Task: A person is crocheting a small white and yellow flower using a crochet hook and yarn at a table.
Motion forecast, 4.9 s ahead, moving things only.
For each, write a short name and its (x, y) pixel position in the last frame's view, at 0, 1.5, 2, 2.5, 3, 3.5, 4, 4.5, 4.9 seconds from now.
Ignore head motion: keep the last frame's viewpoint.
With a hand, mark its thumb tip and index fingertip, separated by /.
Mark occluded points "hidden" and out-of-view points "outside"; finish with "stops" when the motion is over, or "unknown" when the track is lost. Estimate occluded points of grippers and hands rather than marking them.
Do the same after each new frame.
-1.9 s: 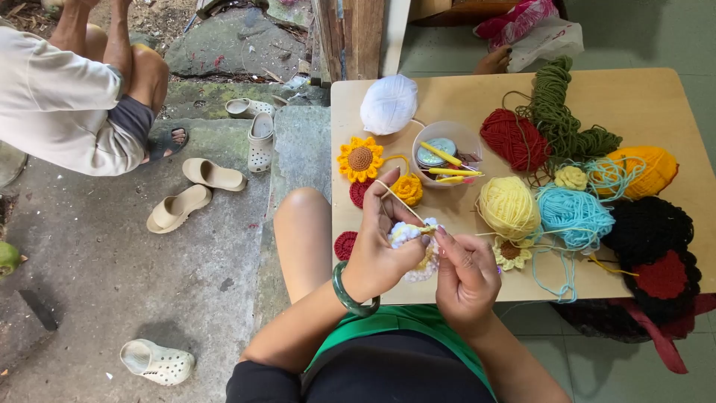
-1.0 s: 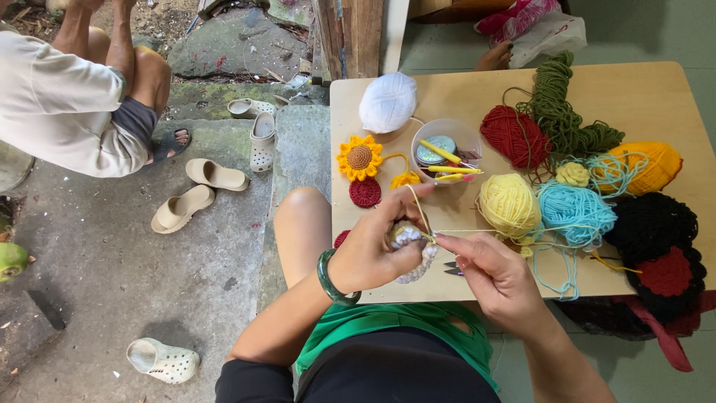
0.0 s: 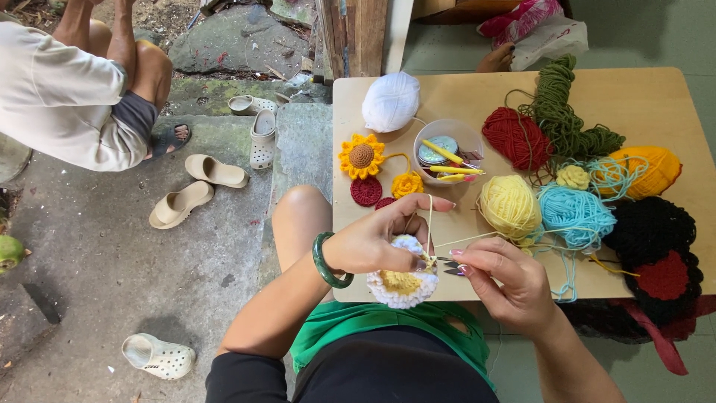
white and yellow crochet flower: (402, 276) (430, 253) (425, 256) (418, 246) (429, 241) (436, 235) (417, 234) (419, 238) (431, 242)
yellow-handled crochet hook: (459, 263) (463, 253) (459, 251) (471, 255) (458, 246) (467, 242) (467, 243) (456, 250) (457, 253)
left hand: (424, 267)/(450, 209) (434, 254)/(459, 201) (424, 249)/(441, 205) (430, 251)/(432, 219) (435, 248)/(429, 223) (448, 251)/(425, 208) (429, 238)/(428, 178) (430, 251)/(433, 218) (445, 250)/(461, 214)
right hand: (467, 266)/(455, 255) (465, 261)/(449, 238) (467, 259)/(447, 240) (476, 259)/(447, 243) (465, 260)/(449, 237) (453, 253)/(452, 235) (474, 246)/(448, 225) (462, 257)/(446, 232) (461, 250)/(456, 234)

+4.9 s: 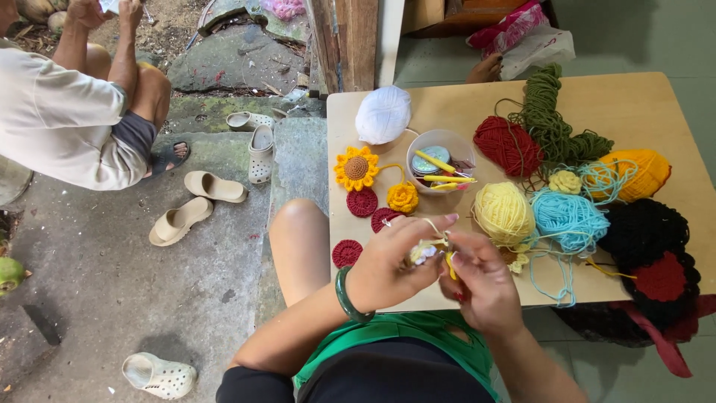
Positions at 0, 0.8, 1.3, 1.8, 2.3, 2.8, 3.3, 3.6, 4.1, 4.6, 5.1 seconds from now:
white and yellow crochet flower: (424, 251) (418, 251) (410, 262) (398, 269) (408, 272) (404, 273) (410, 256) (419, 257) (418, 245) (406, 268) (405, 269)
left hand: (438, 258)/(452, 222) (439, 256)/(444, 223) (414, 259)/(434, 210) (407, 256)/(431, 217) (412, 257)/(438, 220) (410, 265)/(424, 232) (420, 261)/(424, 240) (420, 255)/(430, 243) (425, 255)/(425, 232) (408, 250)/(415, 212) (412, 254)/(416, 215)
right hand: (455, 258)/(449, 242) (452, 254)/(452, 233) (460, 261)/(461, 253) (464, 266)/(458, 259) (449, 270)/(434, 248) (474, 272)/(441, 258) (469, 270)/(440, 251) (464, 268)/(443, 248) (455, 267)/(441, 244) (463, 265)/(439, 243) (469, 270)/(435, 249)

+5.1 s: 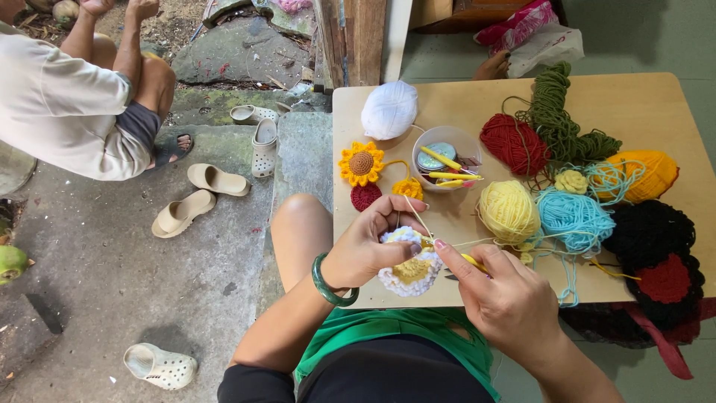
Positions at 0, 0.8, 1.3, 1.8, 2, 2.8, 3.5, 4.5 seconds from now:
white and yellow crochet flower: (409, 264) (418, 238) (424, 233) (421, 243) (413, 241) (408, 260) (423, 248) (422, 235)
yellow-handled crochet hook: (467, 257) (456, 248) (452, 238) (452, 234) (462, 242) (460, 259) (452, 258) (450, 252)
left hand: (416, 250)/(422, 211) (419, 251)/(422, 230) (436, 250)/(408, 204) (430, 242)/(412, 185) (422, 239)/(413, 188) (416, 246)/(439, 209) (435, 256)/(457, 228) (440, 245)/(451, 210)
right hand: (474, 267)/(440, 245) (464, 260)/(442, 237) (450, 248)/(445, 229) (454, 244)/(447, 227) (469, 246)/(444, 223) (467, 259)/(442, 238) (457, 254)/(442, 235) (457, 252)/(463, 237)

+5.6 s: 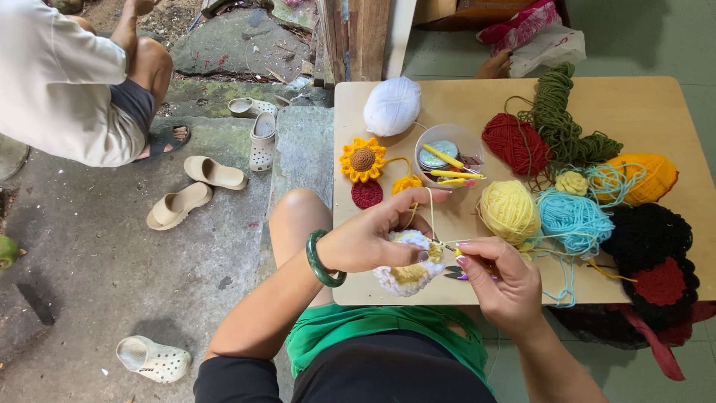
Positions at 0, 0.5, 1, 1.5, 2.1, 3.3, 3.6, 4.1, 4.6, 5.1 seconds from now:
white and yellow crochet flower: (408, 265) (399, 271) (387, 275) (416, 263) (436, 259) (429, 246) (427, 245) (424, 262) (419, 261) (429, 239)
yellow-handled crochet hook: (459, 253) (461, 256) (459, 267) (462, 265) (462, 276) (452, 278) (452, 276) (452, 270) (438, 275) (448, 251)
left hand: (422, 255)/(445, 197) (414, 256)/(445, 207) (405, 259)/(447, 227) (421, 257)/(455, 214) (435, 268)/(444, 254) (422, 270)/(424, 264) (416, 264)/(422, 264) (392, 271)/(406, 260) (404, 260)/(419, 256) (420, 241)/(430, 224)
right hand: (464, 260)/(463, 249) (473, 263)/(468, 255) (469, 273)/(462, 263) (458, 276)/(451, 250) (458, 266)/(454, 253) (447, 271)/(460, 271) (442, 264)/(440, 263) (439, 269)/(439, 254) (434, 265)/(429, 261) (433, 245)/(443, 236)

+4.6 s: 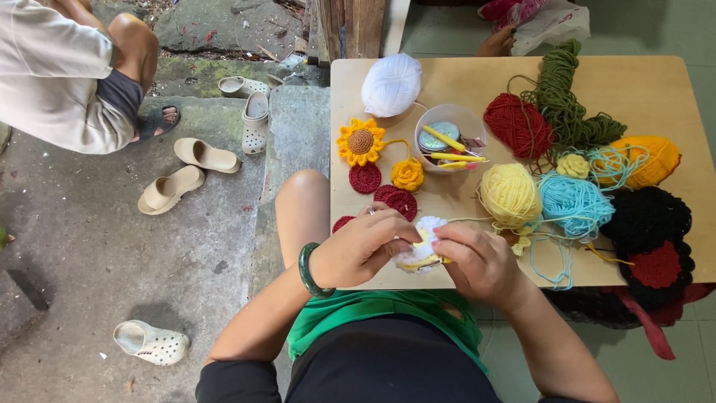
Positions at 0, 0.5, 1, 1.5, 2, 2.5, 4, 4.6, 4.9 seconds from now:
white and yellow crochet flower: (422, 245) (431, 223) (424, 221) (421, 218) (420, 228) (421, 225) (422, 246) (413, 254) (411, 252)
yellow-handled crochet hook: (441, 260) (451, 235) (455, 229) (448, 224) (449, 227) (453, 230) (447, 229) (441, 235) (440, 239)
left hand: (406, 245)/(421, 240) (422, 225)/(433, 207) (433, 223)/(436, 208) (426, 231)/(440, 190) (420, 227)/(430, 207) (415, 225)/(426, 209) (424, 235)/(428, 174) (413, 234)/(419, 179) (409, 236)/(422, 179)
right hand: (437, 250)/(431, 246) (435, 228)/(446, 220) (435, 229)/(448, 218) (447, 231)/(445, 213) (432, 233)/(434, 210) (434, 239)/(437, 211) (443, 242)/(449, 211) (446, 241)/(434, 226) (443, 244)/(432, 226)

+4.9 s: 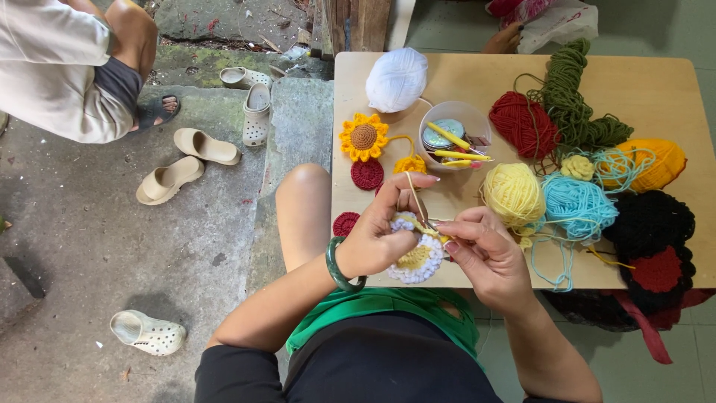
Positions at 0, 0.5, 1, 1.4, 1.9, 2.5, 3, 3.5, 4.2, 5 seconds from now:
white and yellow crochet flower: (415, 251) (416, 249) (410, 252) (412, 252) (415, 251) (423, 232) (427, 231) (429, 229) (428, 241) (417, 235)
yellow-handled crochet hook: (445, 238) (447, 234) (446, 236) (475, 250) (465, 250) (458, 245) (462, 243) (463, 248) (466, 244) (464, 239)
left hand: (414, 235)/(429, 178) (420, 229)/(427, 175) (416, 235)/(423, 179) (414, 236)/(421, 192) (416, 237)/(415, 196) (432, 238)/(419, 217) (432, 238)/(408, 229) (431, 241)/(401, 207) (425, 232)/(404, 160) (420, 225)/(424, 169)
right hand: (448, 244)/(437, 226) (454, 239)/(440, 221) (453, 240)/(439, 224) (473, 250)/(445, 237) (473, 254)/(443, 235) (463, 252)/(446, 231) (450, 247)/(447, 226) (445, 246)/(443, 226) (459, 242)/(463, 224) (470, 250)/(461, 227)

